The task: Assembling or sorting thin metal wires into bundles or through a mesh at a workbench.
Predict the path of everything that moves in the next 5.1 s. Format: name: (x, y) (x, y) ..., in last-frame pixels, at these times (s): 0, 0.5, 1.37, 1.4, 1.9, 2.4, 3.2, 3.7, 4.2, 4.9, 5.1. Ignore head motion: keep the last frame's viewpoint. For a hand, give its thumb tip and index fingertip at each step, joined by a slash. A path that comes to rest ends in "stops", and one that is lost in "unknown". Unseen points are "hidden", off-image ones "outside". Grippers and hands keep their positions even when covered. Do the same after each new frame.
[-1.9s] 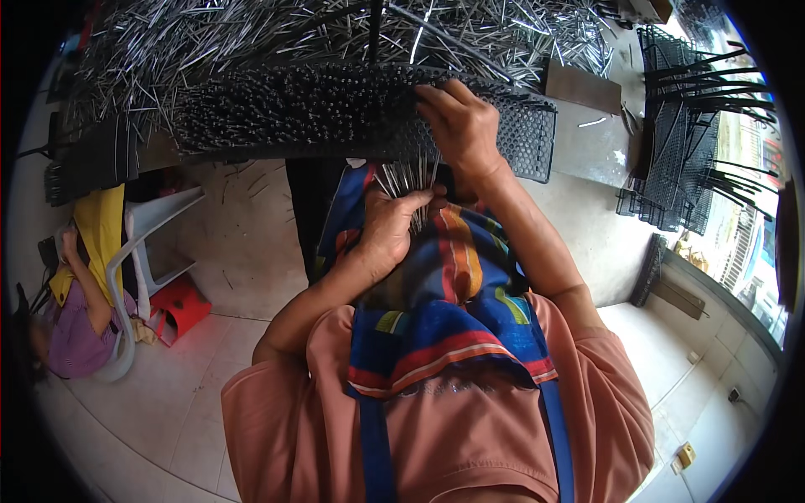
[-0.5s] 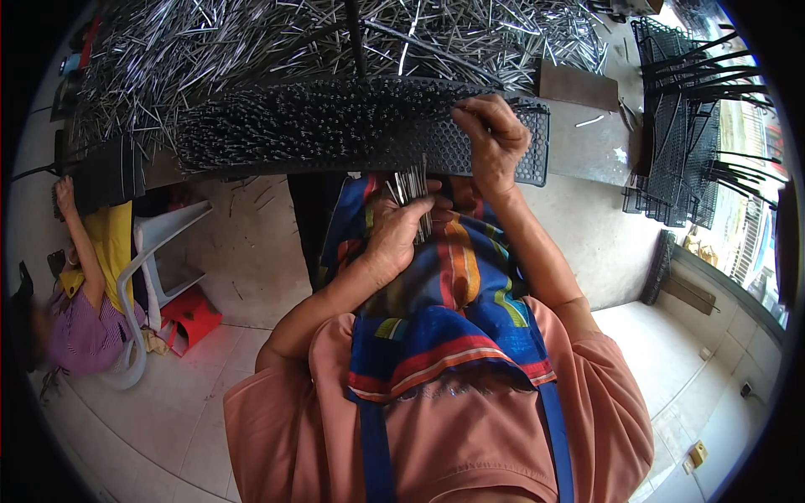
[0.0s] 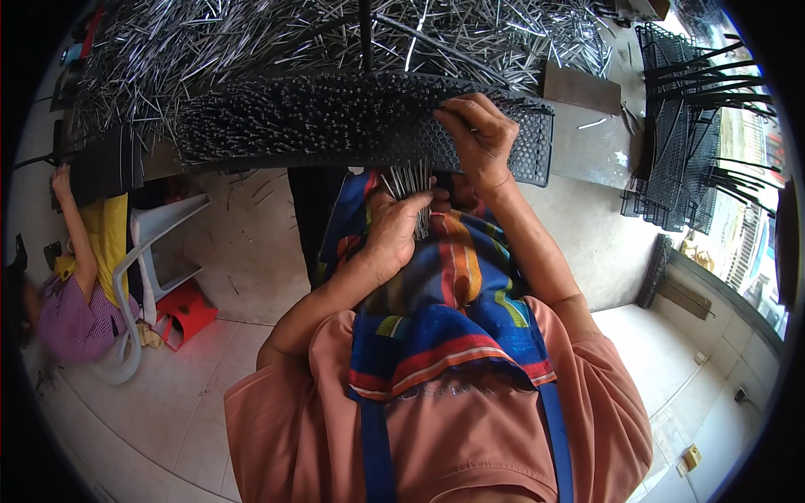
small bundle of thin metal wires: (411, 187) (413, 188) (443, 179) (445, 177) (458, 193) (455, 168) (466, 164) (468, 158) (469, 159) (478, 157) (482, 160)
left hand: (429, 191)/(436, 180) (430, 191)/(436, 180) (464, 185)/(469, 176) (464, 182)/(470, 173) (472, 201)/(477, 190) (472, 174)/(474, 164) (480, 171)/(483, 158) (486, 160)/(488, 153) (489, 161)/(491, 155) (493, 160)/(495, 154) (500, 164)/(502, 156)
right hand: (442, 114)/(445, 106) (442, 112)/(445, 104) (471, 160)/(473, 162) (476, 156)/(477, 159) (508, 105)/(512, 99) (501, 111)/(507, 107) (519, 107)/(524, 103) (515, 114)/(517, 109) (539, 121)/(539, 121) (522, 111)/(528, 94) (519, 126)/(524, 118)

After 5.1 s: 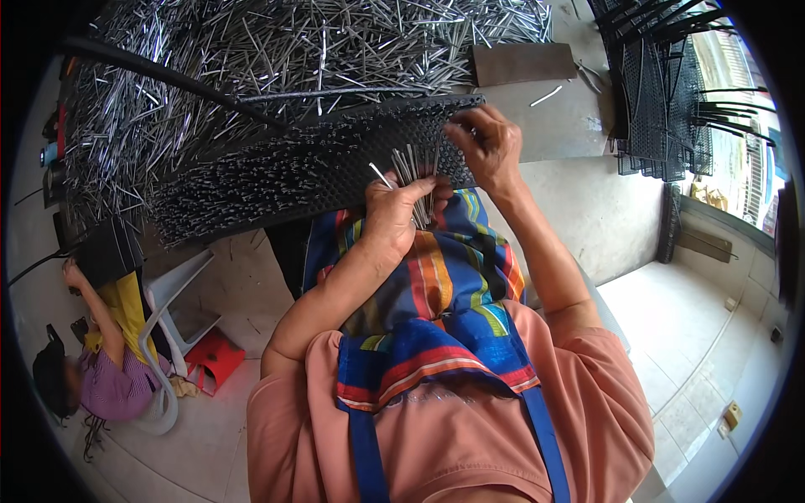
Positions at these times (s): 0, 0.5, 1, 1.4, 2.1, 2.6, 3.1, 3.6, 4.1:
small bundle of thin metal wires: (414, 180) (415, 183) (414, 181) (419, 177) (424, 182) (431, 178) stops
right hand: (447, 132)/(451, 121) (478, 104)/(482, 100) (463, 117)/(465, 108) (464, 103)/(465, 93) (501, 116)/(501, 115) (483, 109)/(489, 105) (479, 105)/(481, 97) (473, 107)/(475, 90) (461, 107)/(459, 99)

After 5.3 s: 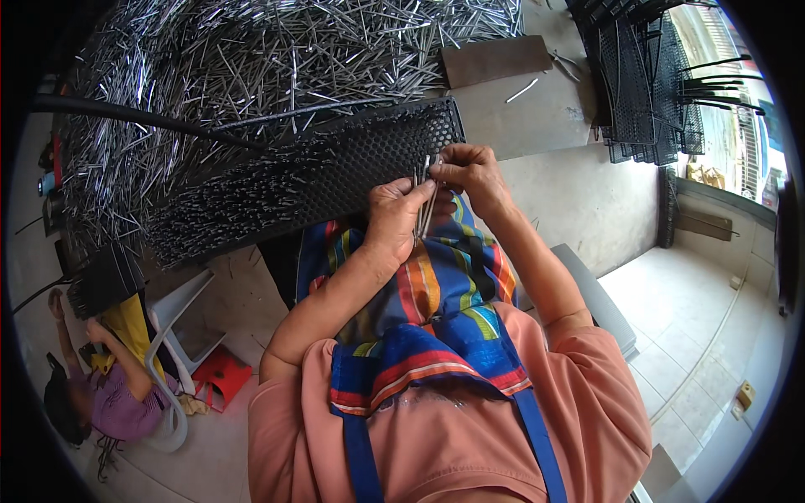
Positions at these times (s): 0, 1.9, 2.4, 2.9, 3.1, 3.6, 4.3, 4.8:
small bundle of thin metal wires: (424, 191) (408, 203) (377, 205) (379, 203) (378, 200) (380, 203) hidden hidden
left hand: (430, 183)/(438, 183) (418, 188)/(420, 184) (383, 204)/(386, 180) (384, 205)/(387, 181) (383, 202)/(385, 178) (385, 196)/(391, 179) (380, 181)/(383, 172) (149, 152)/(141, 136)
right hand: (434, 167)/(439, 170) (421, 171)/(428, 174) (383, 131)/(381, 124) (373, 133)/(370, 127) (374, 133)/(371, 124) (385, 157)/(385, 155) (390, 138)/(385, 122) (398, 167)/(391, 154)

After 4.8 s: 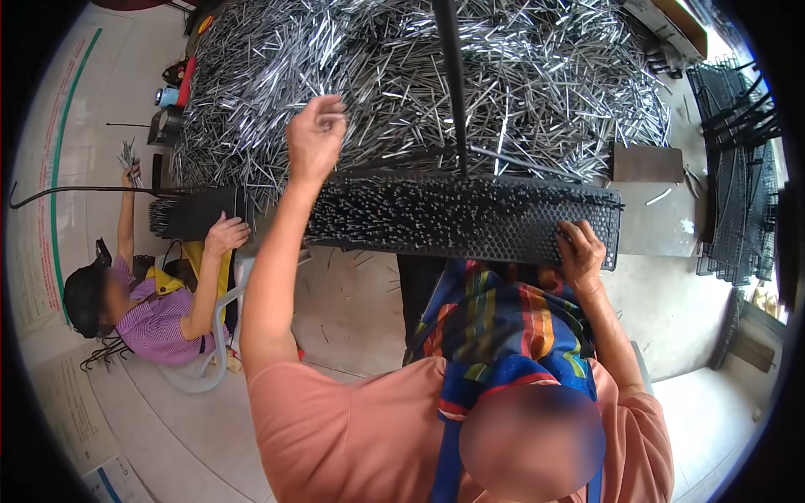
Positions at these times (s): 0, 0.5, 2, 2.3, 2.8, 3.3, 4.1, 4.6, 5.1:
thick bundle of thin metal wires: hidden hidden (473, 23) (457, 46) (507, 126) (569, 90) (593, 137) (589, 190) (537, 295)
left hand: (348, 123)/(343, 103) (348, 145)/(326, 110) (509, 34)/(491, 19) (489, 36)/(481, 29) (536, 125)/(541, 122) (445, 190)/(453, 165) (601, 116)/(592, 106) (607, 209)/(606, 190) (547, 318)/(557, 294)
right hand: (564, 237)/(564, 225) (563, 239)/(563, 228) (515, 33)/(482, 42) (495, 53)/(487, 54) (516, 114)/(508, 81) (551, 115)/(556, 115) (638, 142)/(611, 158) (621, 184)/(594, 173) (579, 272)/(560, 267)

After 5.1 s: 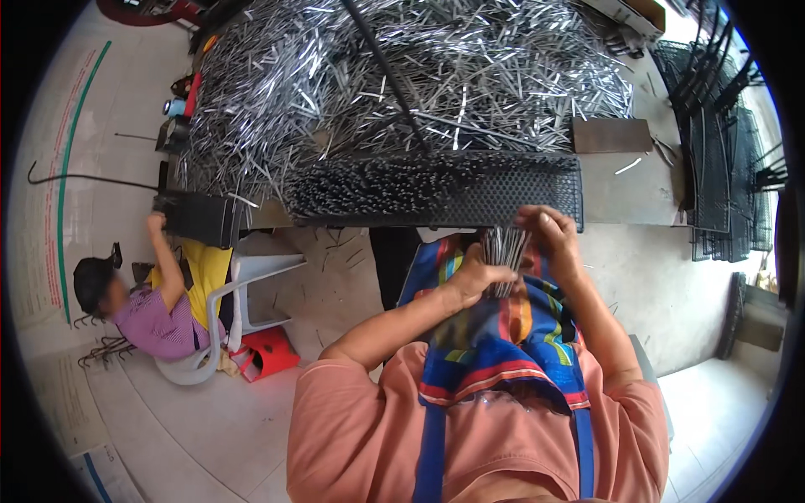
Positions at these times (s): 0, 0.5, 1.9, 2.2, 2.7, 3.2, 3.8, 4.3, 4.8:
thick bundle of thin metal wires: (503, 257) (507, 248) (492, 238) (503, 231) stops
left hand: (515, 278)/(524, 255) (516, 263)/(520, 244) (505, 255)/(506, 239) (517, 248)/(516, 235) (519, 245)/(516, 229) (520, 247)/(522, 229) stops
right hand: (538, 224)/(520, 225) (524, 234)/(532, 246) (554, 183)/(553, 178) (543, 174)/(543, 167) (536, 168)/(538, 162) (526, 210)/(532, 213) (554, 171)/(558, 165) (549, 166)/(549, 158) (526, 212)/(531, 211)

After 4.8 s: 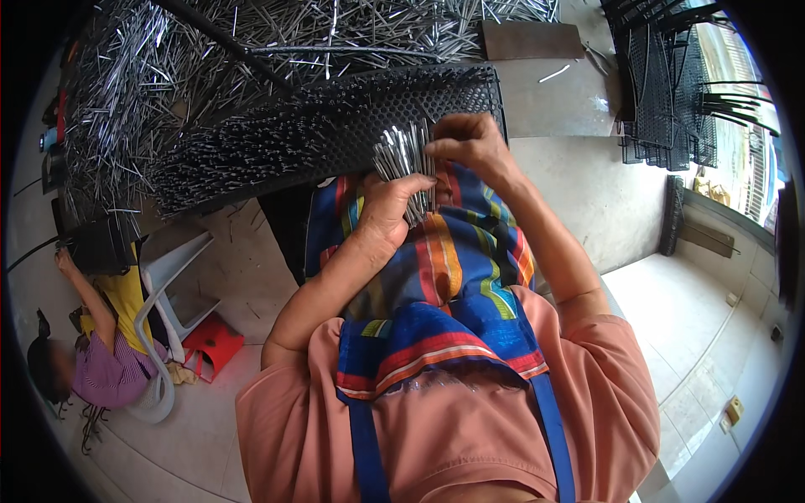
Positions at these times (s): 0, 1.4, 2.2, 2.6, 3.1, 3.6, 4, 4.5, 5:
thick bundle of thin metal wires: (409, 166) (384, 175) (385, 178) (388, 174) (391, 174) (392, 177) (394, 178) (392, 177) (402, 169)
left hand: (430, 179)/(432, 163) (407, 187)/(402, 166) (407, 187)/(403, 171) (411, 183)/(406, 167) (416, 184)/(416, 162) (417, 184)/(414, 168) (421, 189)/(418, 173) (419, 188)/(417, 170) (432, 181)/(431, 158)
right hand: (432, 139)/(439, 136) (396, 89)/(393, 80) (441, 111)/(440, 96) (430, 82)/(435, 68) (420, 135)/(420, 129) (458, 79)/(458, 77) (444, 86)/(444, 81) (428, 92)/(429, 86) (428, 147)/(435, 151)

